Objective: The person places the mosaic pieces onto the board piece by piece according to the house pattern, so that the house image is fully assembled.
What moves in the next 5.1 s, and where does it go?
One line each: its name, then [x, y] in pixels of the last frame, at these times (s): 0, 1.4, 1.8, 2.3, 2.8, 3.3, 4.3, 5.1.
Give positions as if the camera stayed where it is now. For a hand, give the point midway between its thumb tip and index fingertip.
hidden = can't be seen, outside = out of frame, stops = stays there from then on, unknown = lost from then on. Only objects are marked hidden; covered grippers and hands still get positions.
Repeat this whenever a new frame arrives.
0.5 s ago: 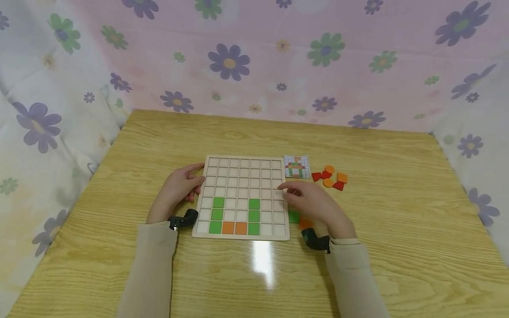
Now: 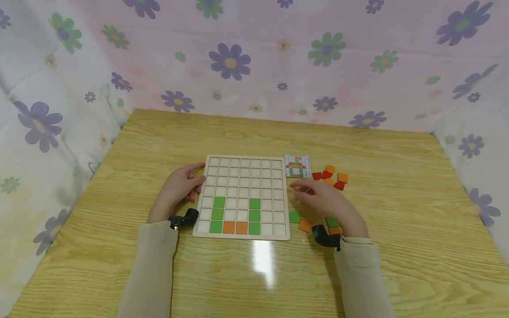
orange square tile: hidden [331, 209] [331, 209] [331, 206] [331, 204] [319, 199] [280, 188] [258, 183]
right hand: [297, 191] [337, 202] [338, 207] [338, 207] [337, 206] [325, 197] [283, 184] [261, 182]

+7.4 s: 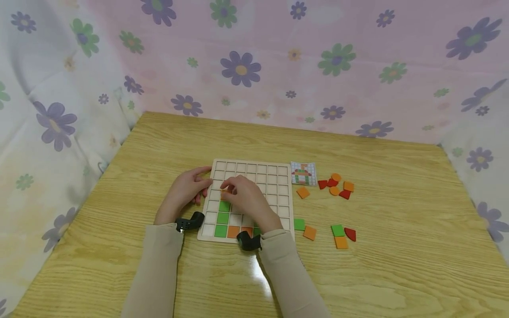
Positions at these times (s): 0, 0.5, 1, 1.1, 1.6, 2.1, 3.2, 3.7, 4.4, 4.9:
orange square tile: [303, 193] [303, 193] [303, 193] [303, 193] [303, 193] [303, 193] [299, 191] [294, 184] [271, 186] [252, 189]
right hand: [225, 193] [234, 199] [249, 197] [250, 197] [277, 190] [305, 189] [300, 193] [295, 184] [274, 183] [256, 189]

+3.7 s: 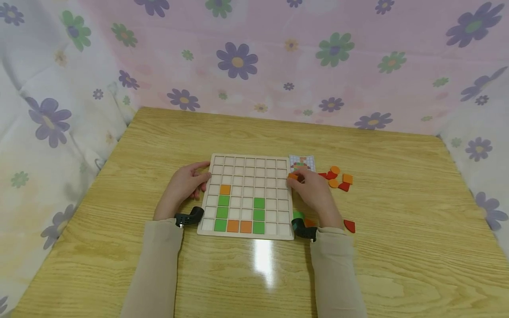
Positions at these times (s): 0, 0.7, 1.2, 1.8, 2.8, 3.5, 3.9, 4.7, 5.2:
orange square tile: [293, 178] [269, 180] [251, 183] [240, 189] stops
right hand: [294, 178] [272, 178] [255, 184] [244, 190] [243, 191] [245, 182] [246, 188] [282, 196] [299, 208]

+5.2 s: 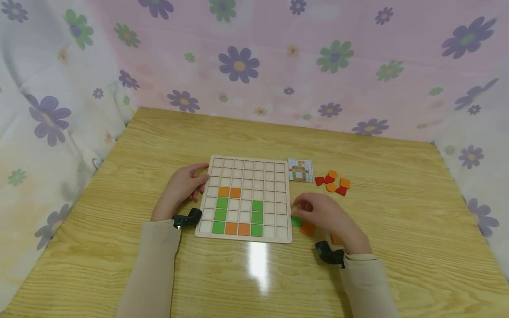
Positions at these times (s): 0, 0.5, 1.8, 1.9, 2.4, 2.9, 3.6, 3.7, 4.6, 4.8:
orange square tile: [307, 229] [305, 227] [307, 210] [307, 210] [306, 200] [291, 197] [268, 192] [266, 192] [250, 191] [249, 192]
right hand: [298, 211] [309, 226] [312, 212] [311, 212] [308, 205] [290, 200] [270, 194] [267, 194] [253, 193] [252, 194]

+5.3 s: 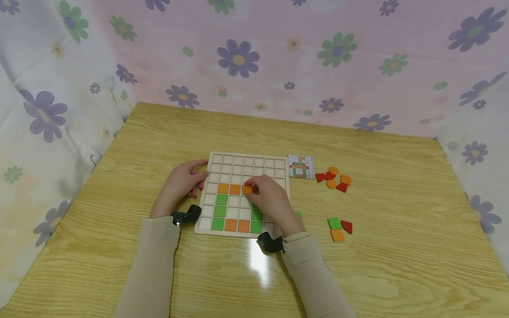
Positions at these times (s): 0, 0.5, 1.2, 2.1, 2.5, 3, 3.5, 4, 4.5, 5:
orange square tile: [338, 236] [338, 236] [338, 236] [338, 236] [338, 236] [338, 236] [338, 236] [338, 236] [335, 233] [328, 230]
green square tile: [335, 223] [335, 223] [335, 223] [335, 223] [335, 223] [335, 223] [335, 223] [335, 223] [332, 220] [326, 212]
right hand: [250, 192] [250, 192] [259, 186] [284, 180] [292, 191] [311, 207] [329, 224] [337, 232] [336, 235] [330, 232]

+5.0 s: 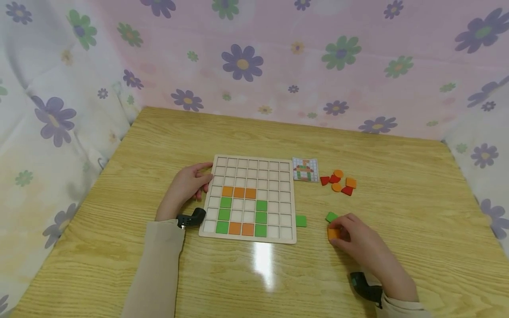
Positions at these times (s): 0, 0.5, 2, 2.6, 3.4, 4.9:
orange square tile: [333, 234] [327, 226] [275, 193] [266, 193] stops
right hand: [335, 236] [328, 229] [279, 194] [270, 194] [267, 195] [281, 189]

